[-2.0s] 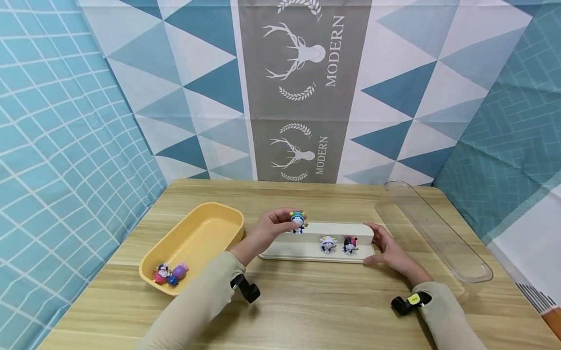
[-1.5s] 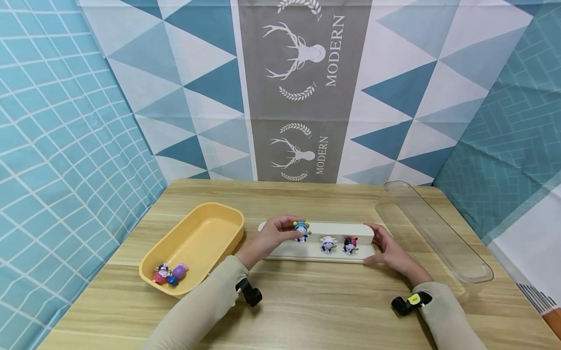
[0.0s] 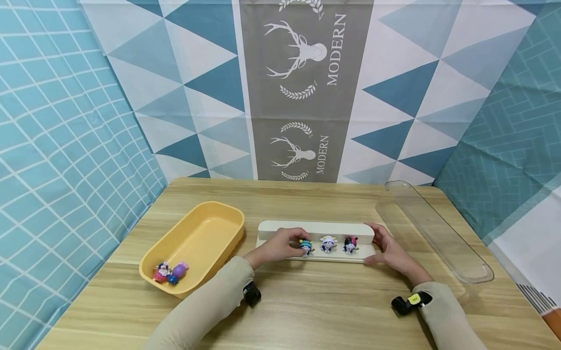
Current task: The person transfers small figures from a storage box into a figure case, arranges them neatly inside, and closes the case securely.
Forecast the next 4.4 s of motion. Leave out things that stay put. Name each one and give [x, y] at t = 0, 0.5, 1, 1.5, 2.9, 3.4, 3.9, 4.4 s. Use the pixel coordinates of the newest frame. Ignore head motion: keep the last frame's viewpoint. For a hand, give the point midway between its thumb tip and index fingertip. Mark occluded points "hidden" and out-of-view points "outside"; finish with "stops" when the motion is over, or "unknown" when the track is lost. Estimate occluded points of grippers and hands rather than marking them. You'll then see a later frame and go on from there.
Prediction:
left hand: [305, 249] [306, 248] [307, 244] [307, 243] [305, 244] [292, 248] [266, 258] [239, 250]

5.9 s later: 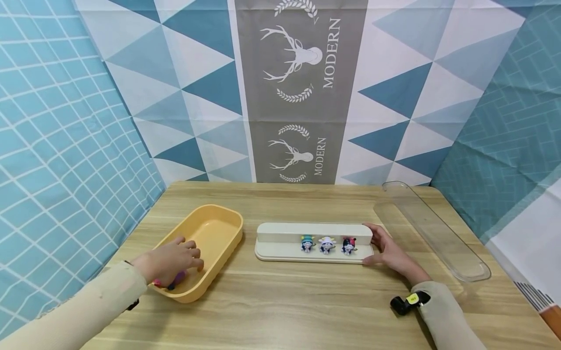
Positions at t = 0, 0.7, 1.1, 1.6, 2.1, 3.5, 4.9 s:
small figure with purple hat: [178, 279] [180, 277] [184, 270] [188, 235] [206, 223] [252, 207] [275, 231]
left hand: [181, 277] [169, 282] [174, 277] [183, 244] [203, 227] [247, 203] [272, 223]

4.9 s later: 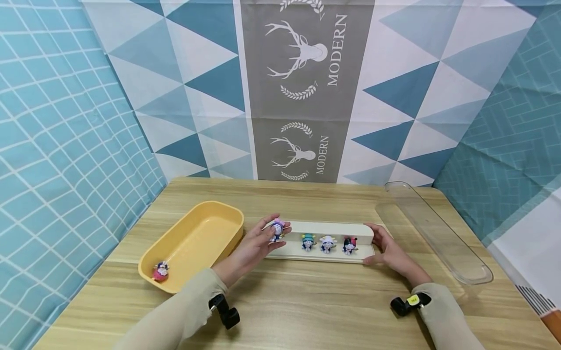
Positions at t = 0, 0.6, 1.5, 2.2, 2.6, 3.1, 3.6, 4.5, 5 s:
small figure with purple hat: [277, 229] [284, 229] [289, 240] stops
left hand: [274, 222] [281, 226] [287, 239] [291, 246] [287, 245] [285, 243] [286, 238] [273, 242] [242, 239]

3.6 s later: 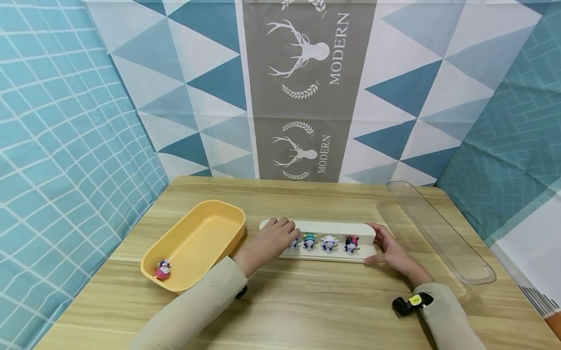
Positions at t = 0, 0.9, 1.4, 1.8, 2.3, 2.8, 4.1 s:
left hand: [288, 237] [275, 241] [244, 238] [221, 245] [189, 252] [166, 267] [165, 258]

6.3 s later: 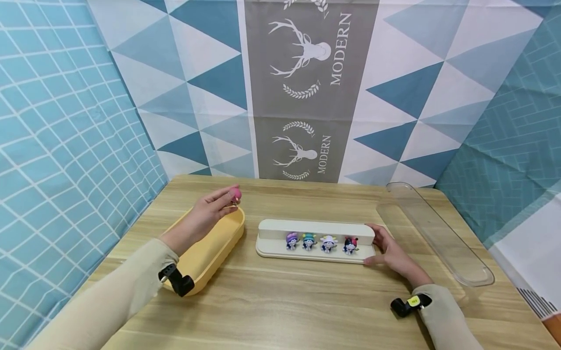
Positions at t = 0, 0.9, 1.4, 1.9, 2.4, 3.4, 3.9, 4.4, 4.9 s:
small figure with pink hat: [236, 196] [258, 217] [264, 227] [270, 238] [272, 239] [289, 292] [289, 292] [291, 292] [284, 265]
left hand: [232, 191] [250, 211] [257, 223] [264, 234] [268, 235] [282, 256] [292, 280] [293, 295] [286, 267]

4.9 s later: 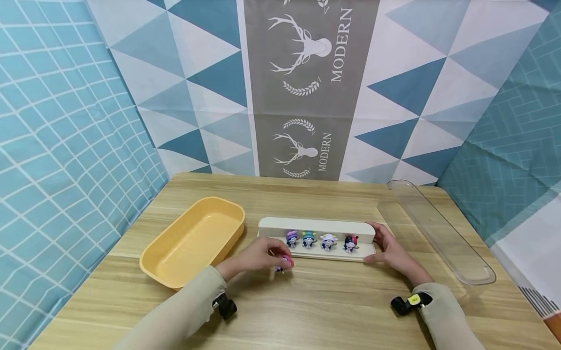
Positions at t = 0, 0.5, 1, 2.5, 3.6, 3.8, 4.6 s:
small figure with pink hat: [284, 263] [277, 240] stops
left hand: [286, 266] [276, 239] [272, 238] [268, 234] [253, 235] stops

